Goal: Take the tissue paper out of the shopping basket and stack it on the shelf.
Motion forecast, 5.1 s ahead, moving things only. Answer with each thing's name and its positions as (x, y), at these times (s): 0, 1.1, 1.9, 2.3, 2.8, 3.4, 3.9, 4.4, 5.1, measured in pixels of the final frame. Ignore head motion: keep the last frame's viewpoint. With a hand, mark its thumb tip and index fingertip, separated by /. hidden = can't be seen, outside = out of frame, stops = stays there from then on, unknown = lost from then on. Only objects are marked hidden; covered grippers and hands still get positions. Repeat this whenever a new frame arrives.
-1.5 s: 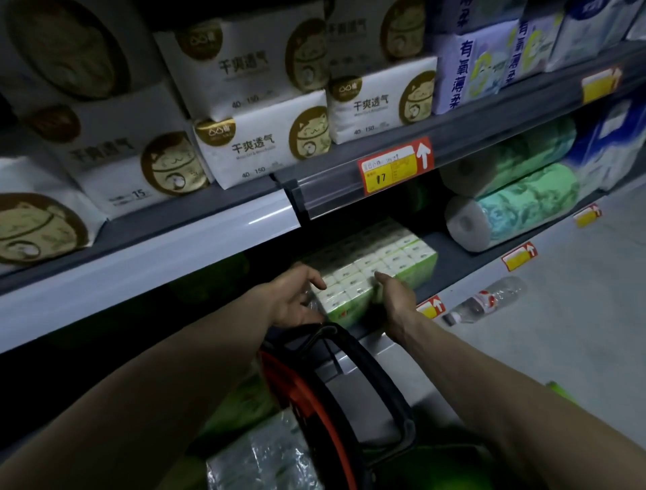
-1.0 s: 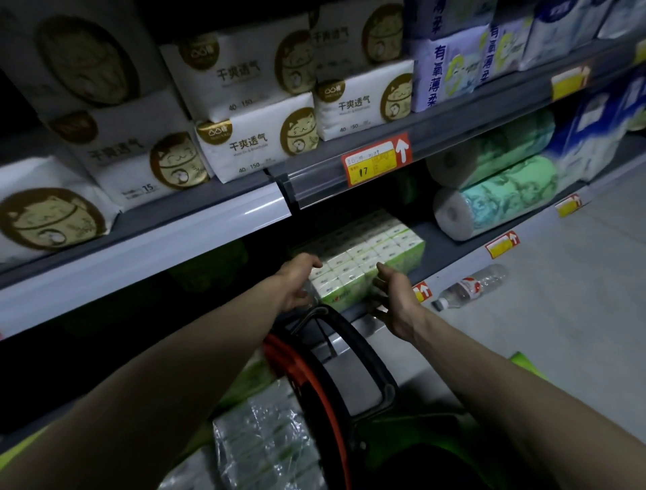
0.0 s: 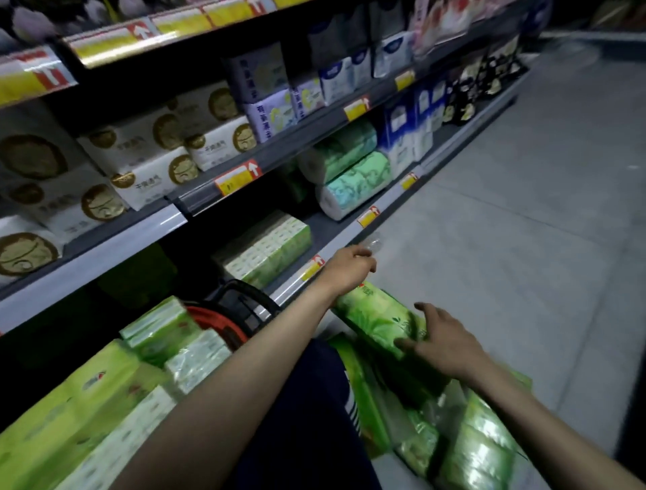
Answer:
slim green tissue pack: (384, 321) (321, 265) outside outside outside outside outside stops
large yellow-green tissue pack: (76, 414) (76, 414) (76, 414) (76, 414) (76, 414) (76, 414) (76, 414) (51, 435) (79, 417)
left hand: (373, 265)/(375, 258) (300, 244)/(242, 230) outside outside outside outside outside outside outside
right hand: (394, 340)/(415, 303) (350, 340)/(392, 262) outside outside outside outside outside (44, 429)/(15, 447) (121, 404)/(117, 398)

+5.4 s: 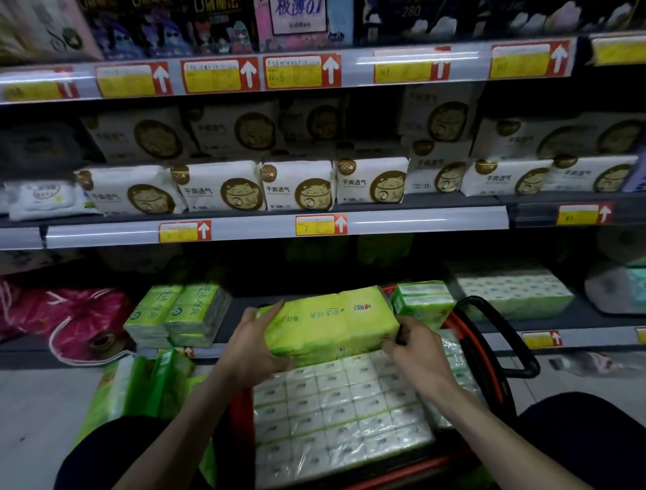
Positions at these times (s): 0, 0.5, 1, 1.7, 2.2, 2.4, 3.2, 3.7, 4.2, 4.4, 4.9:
large yellow-green tissue pack: (328, 325) (331, 321) (334, 296) (304, 320) (377, 283) (433, 270) (464, 320) (468, 285) (427, 265) (466, 271) (449, 264)
red shopping basket with black handles: (363, 399) (363, 399) (363, 399) (363, 399) (363, 399) (363, 399) (345, 382) (353, 391) (350, 398) (358, 400) (358, 400)
left hand: (297, 362)/(279, 295) (301, 356)/(286, 280) (302, 334)/(273, 239) (247, 335)/(215, 272) (318, 346)/(306, 236) (360, 299)/(350, 208) (400, 302)/(378, 260) (375, 321)/(364, 298) (325, 343)/(312, 329) (379, 312)/(366, 257) (436, 286)/(413, 253)
right hand: (386, 345)/(384, 333) (384, 333)/(383, 322) (409, 308)/(411, 273) (367, 345)/(367, 297) (442, 348)/(459, 252) (490, 340)/(552, 246) (506, 381)/(512, 321) (496, 323)/(513, 260) (446, 300)/(468, 243) (485, 297)/(504, 249) (455, 294)/(468, 248)

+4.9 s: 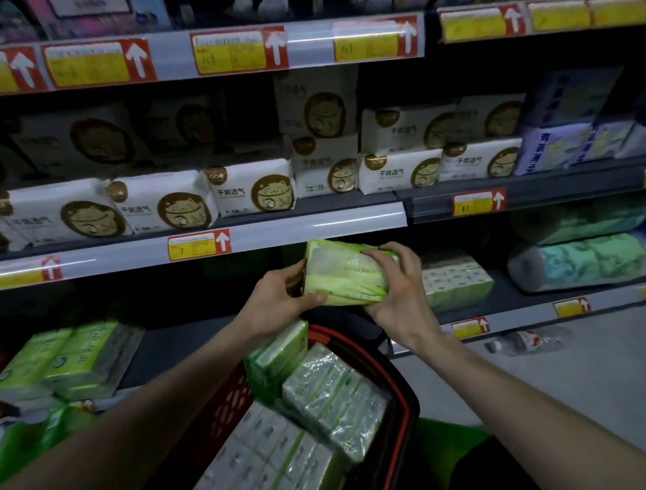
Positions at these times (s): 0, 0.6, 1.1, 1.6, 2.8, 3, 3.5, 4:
large yellow-green tissue pack: (345, 273) (335, 284) (321, 282) (317, 275) (326, 267) stops
red shopping basket with black handles: (288, 424) (288, 424) (288, 424) (288, 424) (288, 424) (288, 424) (288, 424) (291, 446)
slim green tissue pack: (277, 361) (277, 361) (277, 361) (277, 361) (277, 361) (277, 361) (206, 393) (194, 388)
left hand: (327, 302)/(312, 264) (304, 267)/(307, 278) (278, 259)/(287, 263) (266, 281)/(266, 284) (277, 293)/(277, 299) (249, 305)/(255, 299) (190, 422)/(204, 395) (218, 399)/(219, 357)
right hand: (361, 302)/(368, 252) (346, 262)/(375, 248) (348, 257)/(348, 265) (356, 254)/(352, 270) (330, 283)/(331, 276) (319, 302)/(305, 273) (292, 378)/(247, 324) (259, 375)/(238, 332)

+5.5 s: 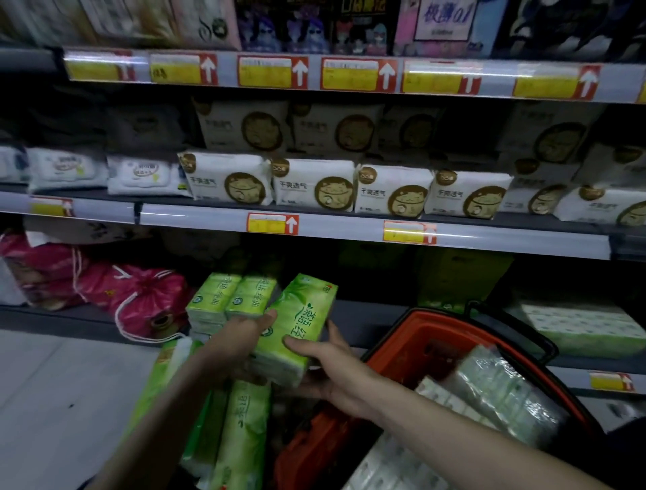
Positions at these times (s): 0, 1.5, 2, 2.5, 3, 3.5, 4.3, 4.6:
slim green tissue pack: (295, 328) (251, 288) stops
large green tissue pack: (167, 374) (167, 374) (170, 403) (170, 404) (106, 425) (154, 333) (369, 326) (372, 307)
left hand: (277, 308)/(273, 330) (219, 318)/(217, 300) (178, 374)/(153, 369) (172, 416)/(147, 400) (119, 399)/(96, 391) (140, 337)/(168, 271) (339, 384)/(333, 292) (334, 344)/(331, 283)
right hand: (279, 344)/(304, 315) (263, 299)/(275, 300) (214, 348)/(221, 361) (207, 364)/(201, 387) (201, 382)/(203, 395) (215, 367)/(194, 250) (432, 377)/(376, 310) (428, 356)/(383, 296)

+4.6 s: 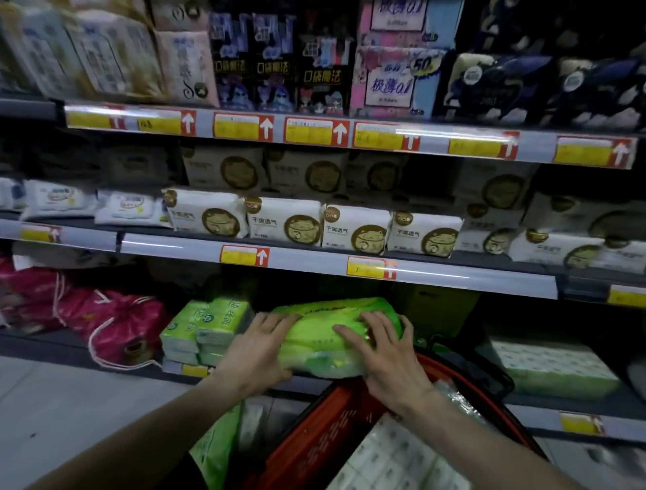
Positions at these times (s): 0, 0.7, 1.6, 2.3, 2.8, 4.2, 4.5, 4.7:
large green tissue pack: (333, 338) (351, 317) (361, 312) (356, 305) stops
white and green pocket tissue multipack: (399, 460) (399, 460) (399, 460) (399, 460) (399, 460) outside (391, 456) (403, 403)
left hand: (293, 375)/(295, 314) (328, 325)/(313, 309) (321, 350)/(321, 332) (336, 333)/(335, 329) (380, 384)/(380, 369) (424, 450)/(405, 425) (401, 389)/(398, 401) (401, 341)/(408, 360)
right hand: (385, 390)/(343, 328) (381, 329)/(391, 321) (354, 367)/(362, 345) (370, 332)/(382, 345) (404, 386)/(394, 371) (441, 410)/(443, 395) (477, 375)/(461, 372) (497, 380)/(469, 361)

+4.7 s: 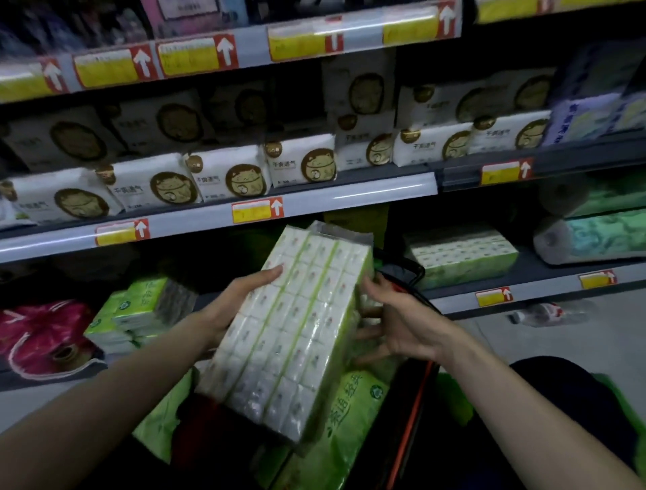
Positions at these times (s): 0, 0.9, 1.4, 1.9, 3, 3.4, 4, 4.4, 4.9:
white and green pocket tissue multipack: (293, 328) (435, 279) (485, 245) (473, 232) (464, 231) (467, 236) stops
light green soft tissue pack: (338, 429) (338, 429) (338, 429) (338, 429) (338, 429) (338, 429) (338, 429) (318, 451) (310, 453)
left hand: (281, 274)/(300, 289) (377, 250)/(367, 267) (442, 228)/(439, 244) (430, 226)/(424, 236) (419, 242)/(407, 236) (367, 271)/(373, 263) (291, 436)/(291, 396) (301, 460)/(298, 435) (317, 463)/(303, 426)
right hand: (357, 284)/(356, 273) (482, 259)/(471, 286) (525, 223)/(523, 266) (501, 210)/(500, 243) (473, 228)/(460, 238) (431, 251)/(434, 255) (336, 400)/(310, 368) (378, 420)/(311, 394) (360, 419)/(303, 389)

